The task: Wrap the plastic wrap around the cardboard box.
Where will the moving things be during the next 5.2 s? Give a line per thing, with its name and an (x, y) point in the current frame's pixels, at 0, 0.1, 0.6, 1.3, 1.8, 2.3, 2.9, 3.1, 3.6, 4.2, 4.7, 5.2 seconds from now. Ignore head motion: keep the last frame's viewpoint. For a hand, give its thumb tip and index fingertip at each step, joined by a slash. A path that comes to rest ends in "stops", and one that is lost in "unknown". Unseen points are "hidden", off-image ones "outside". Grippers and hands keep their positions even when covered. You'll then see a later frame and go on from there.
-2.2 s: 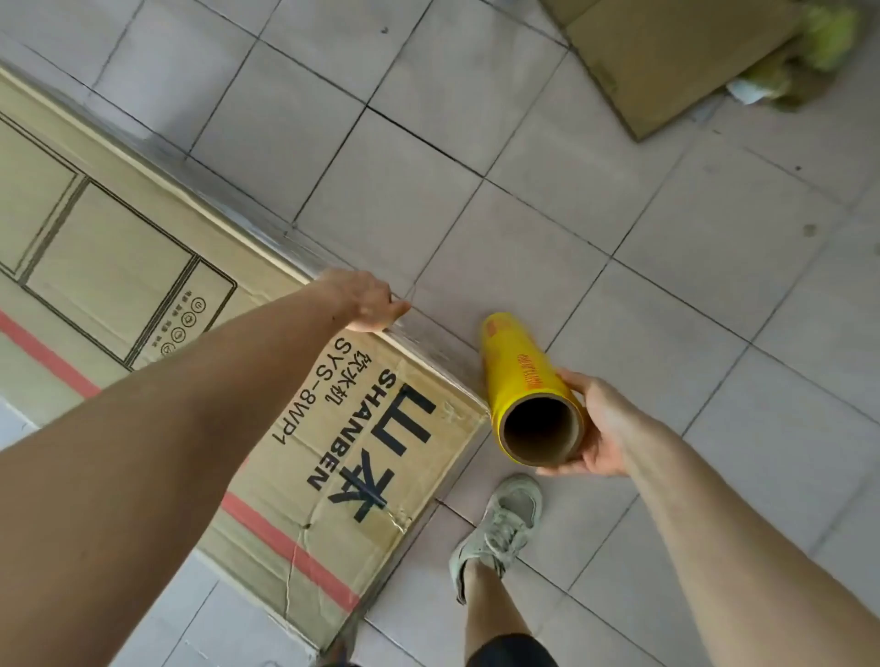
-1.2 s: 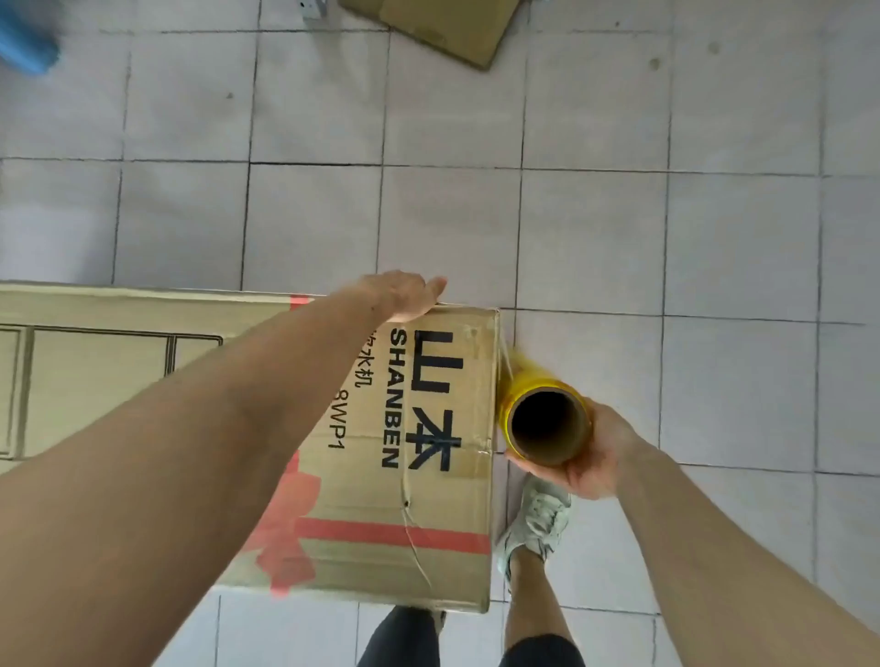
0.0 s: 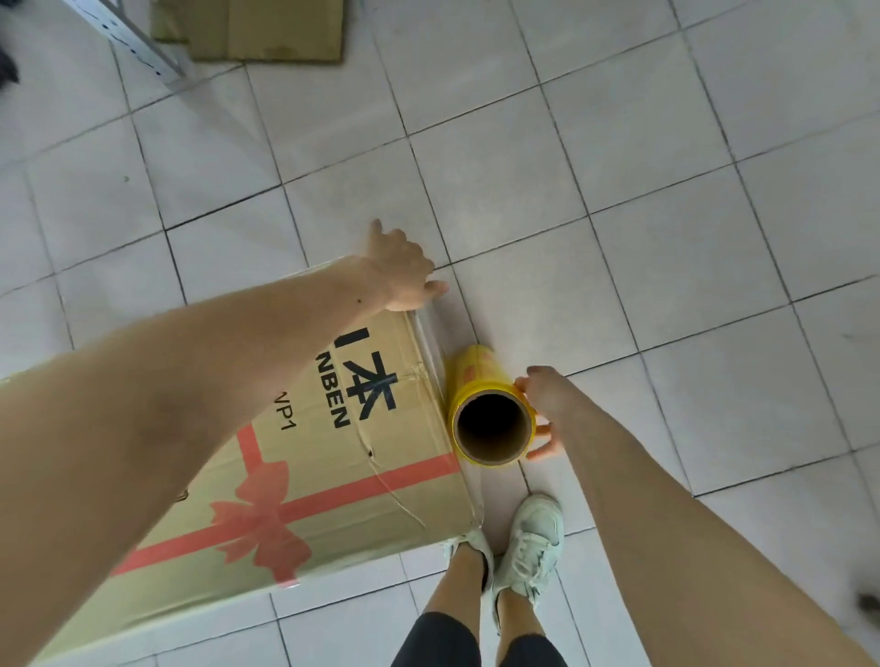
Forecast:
yellow plastic wrap roll: (487, 410) (487, 408) (516, 461) (529, 518) (478, 562) (414, 587) (385, 595) (367, 610) (350, 604) (352, 599) (325, 614) (317, 612)
left hand: (445, 287)/(421, 274) (446, 330)/(430, 311) (441, 335)/(405, 311) (475, 390)/(416, 390) (519, 480)/(472, 448) (512, 482)/(455, 461) (481, 535)/(504, 471) (482, 535)/(504, 469) (375, 630)/(390, 567) outside/(337, 622) outside/(311, 600) outside/(298, 619)
right hand: (518, 389)/(516, 391) (498, 373)/(503, 385) (528, 452)/(532, 487) (526, 493)/(525, 524) (527, 552)/(515, 561) (446, 591)/(402, 581) (417, 562)/(393, 572) (401, 609)/(366, 593) (385, 625)/(390, 592) (392, 593)/(396, 544) (357, 616)/(377, 569) (358, 601)/(371, 543)

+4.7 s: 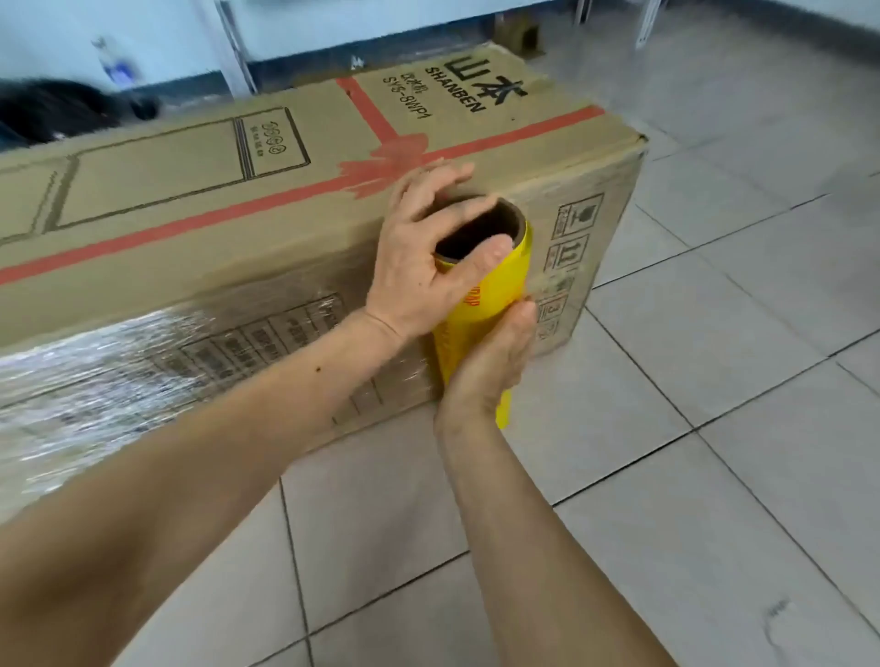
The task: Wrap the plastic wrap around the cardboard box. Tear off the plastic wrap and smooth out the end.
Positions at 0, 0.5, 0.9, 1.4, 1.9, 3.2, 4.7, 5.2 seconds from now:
yellow plastic wrap roll: (478, 314) (452, 358) (393, 376) (303, 418) (227, 453) (148, 487) (203, 476) (220, 434)
left hand: (499, 223)/(483, 206) (460, 233)/(463, 246) (367, 260)/(387, 283) (360, 329)/(338, 280) (326, 386)/(362, 272) (259, 380)/(243, 334) (311, 435)/(236, 370) unknown
right hand: (527, 300)/(529, 288) (518, 304)/(508, 290) (486, 370)/(471, 372) (414, 429)/(409, 434) (329, 468)/(329, 479) (226, 308)/(248, 298) (340, 285)/(275, 327) (353, 300)/(292, 346)

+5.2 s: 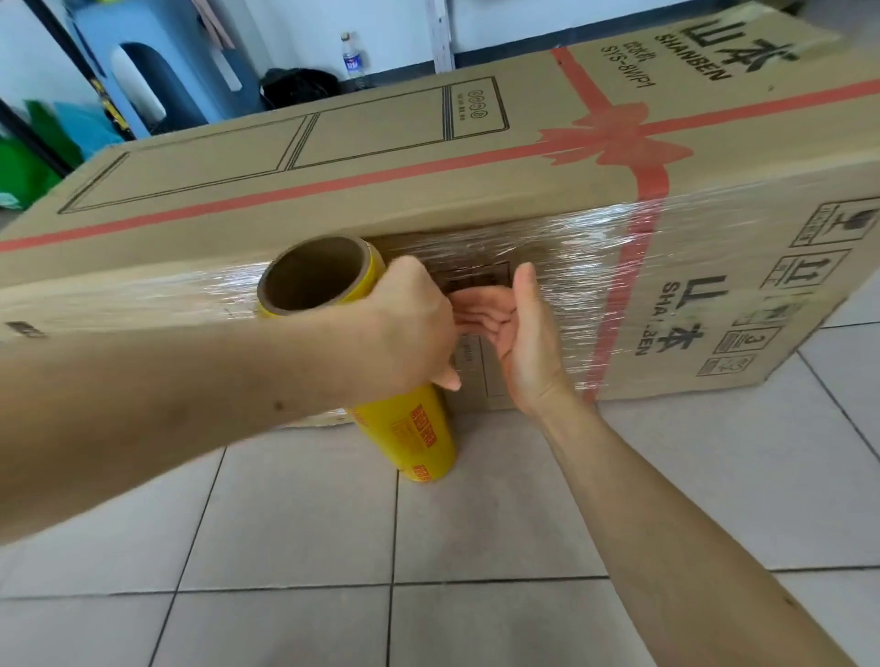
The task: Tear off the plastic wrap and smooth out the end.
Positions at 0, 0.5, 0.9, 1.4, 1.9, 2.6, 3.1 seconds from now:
right hand: (520, 270)/(451, 302) (522, 287)/(450, 326) (516, 306)/(456, 351) (514, 333)/(463, 366) (514, 338)/(468, 376) (504, 360)/(471, 393) (498, 366)/(471, 396)

